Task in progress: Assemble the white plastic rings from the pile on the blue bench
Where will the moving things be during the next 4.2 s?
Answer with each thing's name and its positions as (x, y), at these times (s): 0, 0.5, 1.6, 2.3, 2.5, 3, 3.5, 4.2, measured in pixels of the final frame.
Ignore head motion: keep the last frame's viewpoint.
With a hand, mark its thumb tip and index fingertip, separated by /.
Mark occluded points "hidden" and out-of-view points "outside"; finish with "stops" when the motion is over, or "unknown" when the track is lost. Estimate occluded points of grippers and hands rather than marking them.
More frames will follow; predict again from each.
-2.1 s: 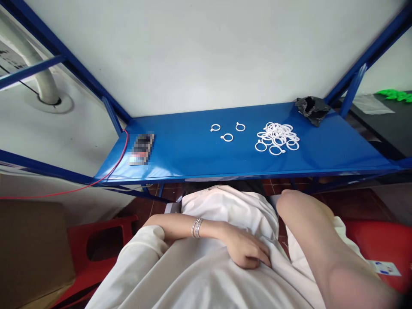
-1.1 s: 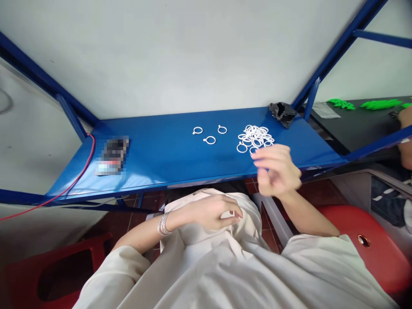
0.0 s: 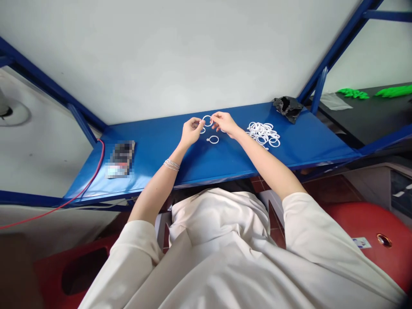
white plastic ring: (207, 121) (209, 127) stops
left hand: (206, 120)/(203, 124) (210, 128)/(205, 128) (207, 126)/(206, 127) (210, 127)/(209, 128) (213, 124)/(209, 129) (212, 121)/(205, 133) (210, 120)/(209, 130) (207, 124)/(206, 129)
right hand: (208, 118)/(211, 120) (209, 125)/(209, 125) (206, 125)/(211, 128) (205, 126)/(210, 127) (205, 122)/(211, 125) (204, 118)/(213, 128) (205, 111)/(216, 125) (206, 122)/(213, 131)

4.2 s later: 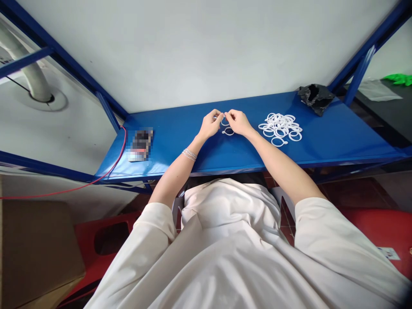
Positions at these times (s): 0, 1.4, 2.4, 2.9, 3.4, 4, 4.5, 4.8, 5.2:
right hand: (221, 111)/(228, 121) (226, 116)/(223, 117) (224, 113)/(223, 116) (222, 109)/(225, 115) (222, 109)/(225, 114) (222, 113)/(224, 114) (219, 117)/(221, 110) (217, 115)/(220, 114) (218, 117)/(225, 123)

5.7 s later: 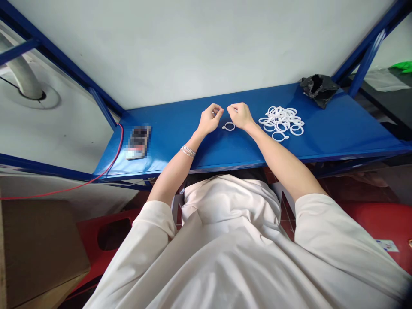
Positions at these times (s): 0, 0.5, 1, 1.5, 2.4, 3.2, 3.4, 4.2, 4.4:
white plastic ring: hidden hidden (225, 110) (210, 112) (211, 114) hidden hidden hidden hidden
white plastic ring: (230, 126) (230, 126) (230, 126) (230, 126) (216, 120) hidden hidden hidden hidden
white plastic ring: hidden hidden hidden (241, 114) (241, 114) (224, 113) (223, 115) (226, 112) (224, 107)
left hand: (225, 108)/(221, 112) (226, 110)/(223, 111) (226, 109)/(220, 111) (215, 111)/(214, 111) (211, 119)/(212, 117) (223, 114)/(223, 113) (227, 113)/(222, 114) (227, 100)/(221, 115) (227, 102)/(223, 110)
right hand: (224, 104)/(228, 114) (224, 98)/(228, 112) (220, 100)/(227, 109) (255, 102)/(263, 104) (253, 98)/(259, 101) (223, 113)/(226, 113) (218, 112)/(227, 114) (219, 92)/(230, 107) (215, 113)/(220, 103)

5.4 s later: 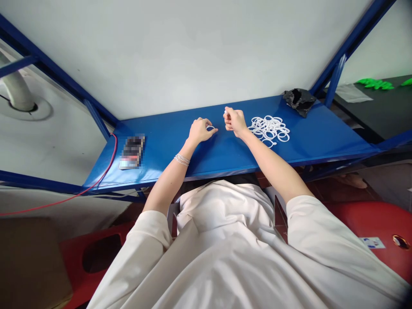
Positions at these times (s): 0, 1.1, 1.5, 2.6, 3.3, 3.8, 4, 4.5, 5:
white plastic ring: (226, 116) (212, 125) (214, 124) (216, 117) (230, 111) (222, 120) (216, 123) hidden hidden
left hand: (215, 130)/(212, 127) (208, 108)/(206, 119) (213, 113)/(210, 120) (219, 114)/(214, 121) (221, 116)/(213, 127) (220, 120)/(215, 124) (218, 129)/(217, 121) (212, 124)/(215, 123) (212, 126)/(212, 126)
right hand: (219, 102)/(229, 116) (208, 130)/(207, 117) (210, 121)/(215, 123) (209, 116)/(213, 112) (225, 98)/(231, 113) (217, 115)/(226, 121) (215, 119)/(221, 125) (209, 118)/(211, 121) (247, 131)/(249, 135)

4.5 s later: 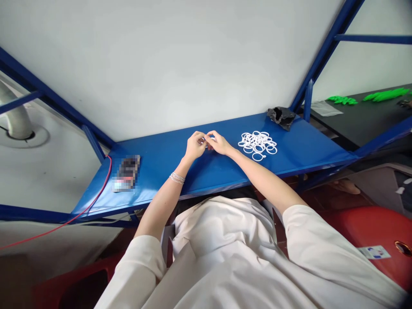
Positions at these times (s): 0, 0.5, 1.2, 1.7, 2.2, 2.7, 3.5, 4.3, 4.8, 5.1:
white plastic ring: hidden (239, 144) (209, 132) (211, 139) (210, 139) (210, 141) (209, 140) (207, 140) (214, 137) (225, 125)
left hand: (205, 141)/(208, 140) (205, 143)/(205, 142) (212, 135)/(209, 136) (213, 141)/(211, 145) (215, 139)/(209, 141) (210, 134)/(208, 144) (208, 130)/(207, 142) (208, 132)/(204, 142) stops
right hand: (202, 136)/(204, 138) (239, 146)/(241, 149) (208, 129)/(213, 133) (211, 138)/(210, 140) (206, 134)/(212, 140) (206, 135)/(213, 142) (204, 132)/(215, 140) (205, 138)/(207, 144) (209, 131)/(216, 138) (222, 117)/(228, 128)

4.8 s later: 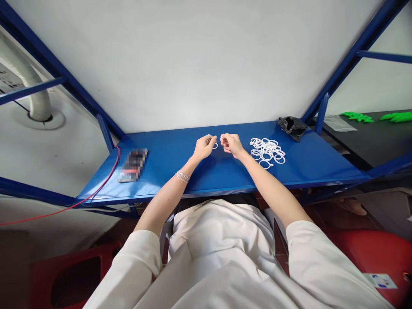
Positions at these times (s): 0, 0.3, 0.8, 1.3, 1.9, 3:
white plastic ring: (223, 139) (236, 129) (218, 140) (216, 142) (212, 142) hidden
white plastic ring: hidden hidden hidden hidden (250, 139) (222, 141)
left hand: (217, 135)/(215, 144) (218, 136)/(216, 144) (220, 143)/(217, 142) (218, 142)/(216, 141) (210, 143)/(209, 140) (221, 143)/(218, 142)
right hand: (219, 132)/(225, 141) (233, 121)/(238, 132) (215, 133)/(221, 146) (213, 134)/(217, 145) (246, 139)/(248, 140) (224, 136)/(217, 132)

